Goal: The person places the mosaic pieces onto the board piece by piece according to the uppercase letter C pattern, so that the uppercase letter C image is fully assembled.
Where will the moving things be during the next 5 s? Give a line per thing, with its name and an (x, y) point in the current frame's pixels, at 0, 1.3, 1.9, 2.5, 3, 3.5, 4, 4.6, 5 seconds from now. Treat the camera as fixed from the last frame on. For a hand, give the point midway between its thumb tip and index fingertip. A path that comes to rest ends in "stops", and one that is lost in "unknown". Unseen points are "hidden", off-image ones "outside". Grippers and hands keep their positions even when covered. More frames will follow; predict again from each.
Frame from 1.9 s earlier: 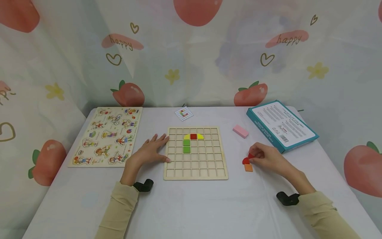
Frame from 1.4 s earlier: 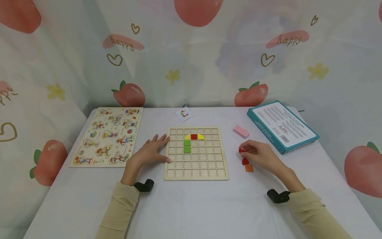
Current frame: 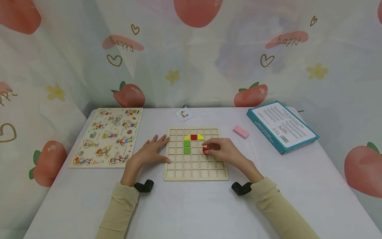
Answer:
red quarter-circle mosaic piece: (205, 151) (188, 157) stops
right hand: (211, 149) (193, 155) (193, 156) (204, 155) (221, 157) (237, 158) (249, 160) (254, 168) (252, 167)

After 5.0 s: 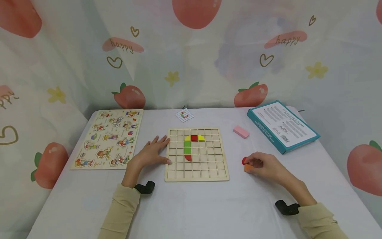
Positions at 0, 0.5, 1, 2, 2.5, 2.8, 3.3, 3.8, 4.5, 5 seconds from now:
orange square mosaic piece: (248, 168) (242, 165) (228, 160) (204, 155) (197, 157) stops
right hand: (252, 167) (247, 164) (235, 158) (212, 155) (204, 156) (202, 157) (203, 157) (212, 156) (231, 157) (244, 156)

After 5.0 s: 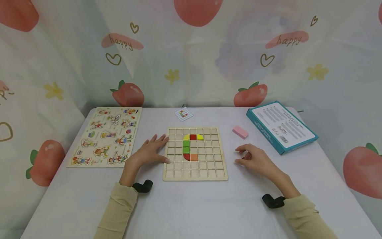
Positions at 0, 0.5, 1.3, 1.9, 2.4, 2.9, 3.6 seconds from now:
red quarter-circle mosaic piece: hidden (243, 160) (241, 160) (232, 157) (222, 157) (213, 157) (202, 158)
right hand: (243, 156) (248, 158) (243, 162) (238, 158) (227, 156) (219, 156) (209, 156)

